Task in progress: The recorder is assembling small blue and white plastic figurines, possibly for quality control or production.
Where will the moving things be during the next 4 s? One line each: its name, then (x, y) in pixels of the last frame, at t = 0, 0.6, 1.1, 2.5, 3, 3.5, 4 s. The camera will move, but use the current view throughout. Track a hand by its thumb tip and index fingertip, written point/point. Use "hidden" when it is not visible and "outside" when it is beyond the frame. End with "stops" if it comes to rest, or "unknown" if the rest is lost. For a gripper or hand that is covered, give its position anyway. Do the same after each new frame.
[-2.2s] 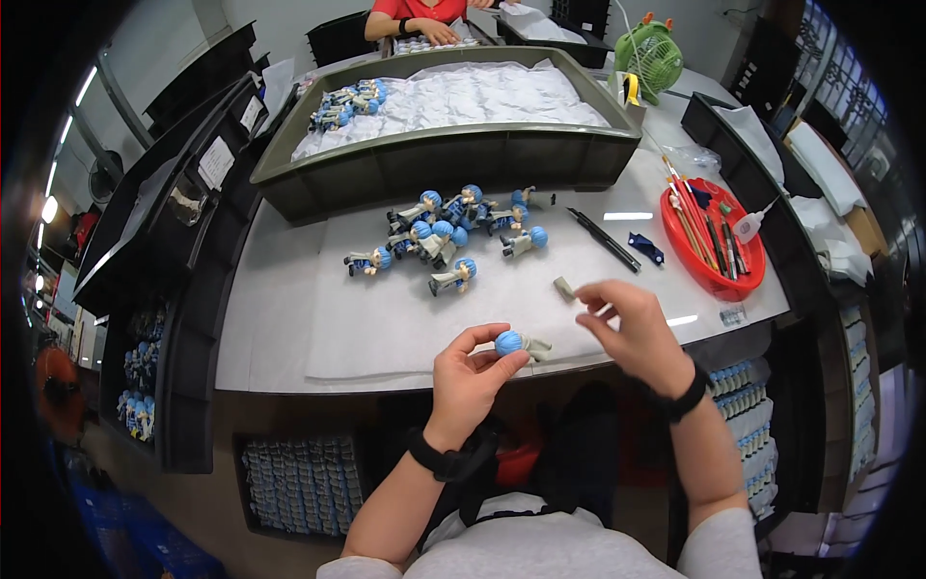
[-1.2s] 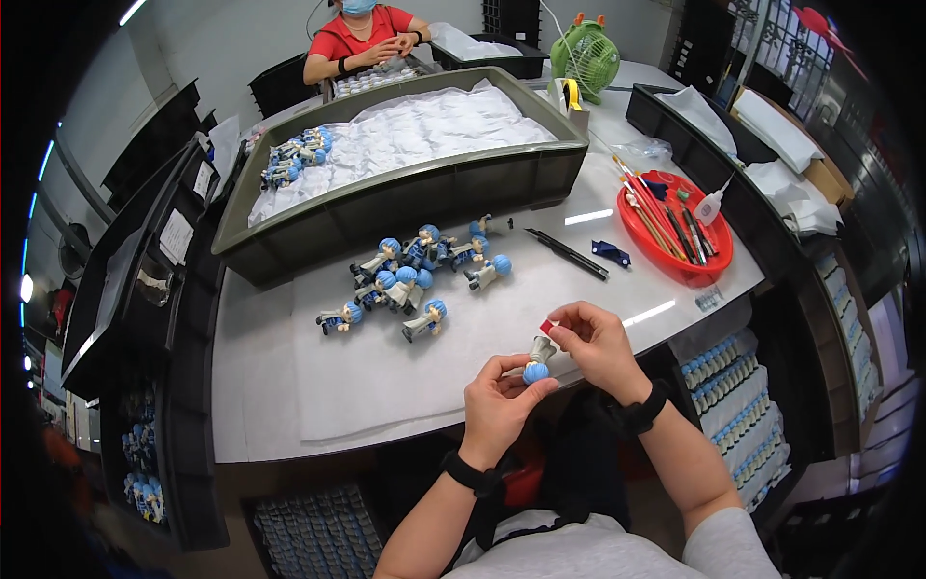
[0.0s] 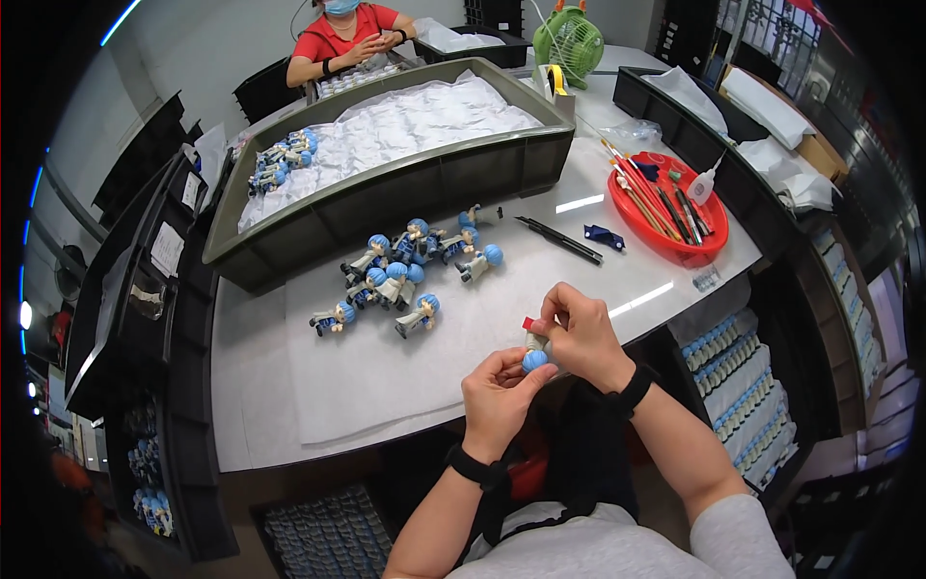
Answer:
blue-haired plastic figurine: (535, 353) (539, 356) (536, 354) (512, 394) (516, 397) (526, 399) (555, 381)
left hand: (550, 370)/(536, 352) (550, 369)/(536, 354) (548, 366)/(536, 354) (485, 393)/(487, 362) (491, 393)/(501, 368) (504, 393)/(507, 363) (526, 384)/(529, 376)
right hand: (540, 324)/(553, 318) (537, 323)/(554, 320) (536, 315)/(553, 313) (527, 428)/(536, 373) (526, 432)/(546, 367) (537, 438)/(550, 377) (576, 402)/(583, 381)

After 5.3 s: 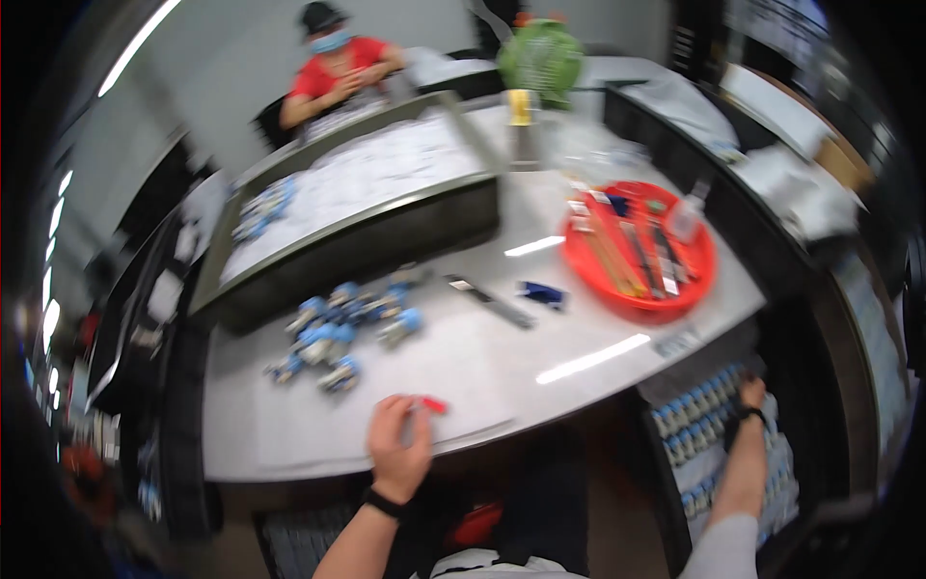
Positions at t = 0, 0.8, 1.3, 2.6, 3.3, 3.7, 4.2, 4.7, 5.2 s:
blue-haired plastic figurine: (340, 375) (365, 417) (385, 448) (410, 464) (406, 456) (395, 465) (576, 424) hidden hidden
left hand: (424, 412)/(417, 400) (375, 367)/(372, 354) (373, 441)/(382, 413) (400, 452)/(415, 433) (391, 449)/(398, 423) (386, 453)/(381, 436) (410, 438)/(404, 422) (398, 418)/(390, 399) (428, 421)/(422, 403)
right hand: (748, 375)/(751, 377) (525, 440)/(523, 419) (432, 461)/(412, 450) (413, 491)/(432, 445) (429, 486)/(436, 452) (423, 491)/(426, 465) (589, 433)/(599, 417) (763, 381)/(769, 377) (762, 377)/(766, 369)

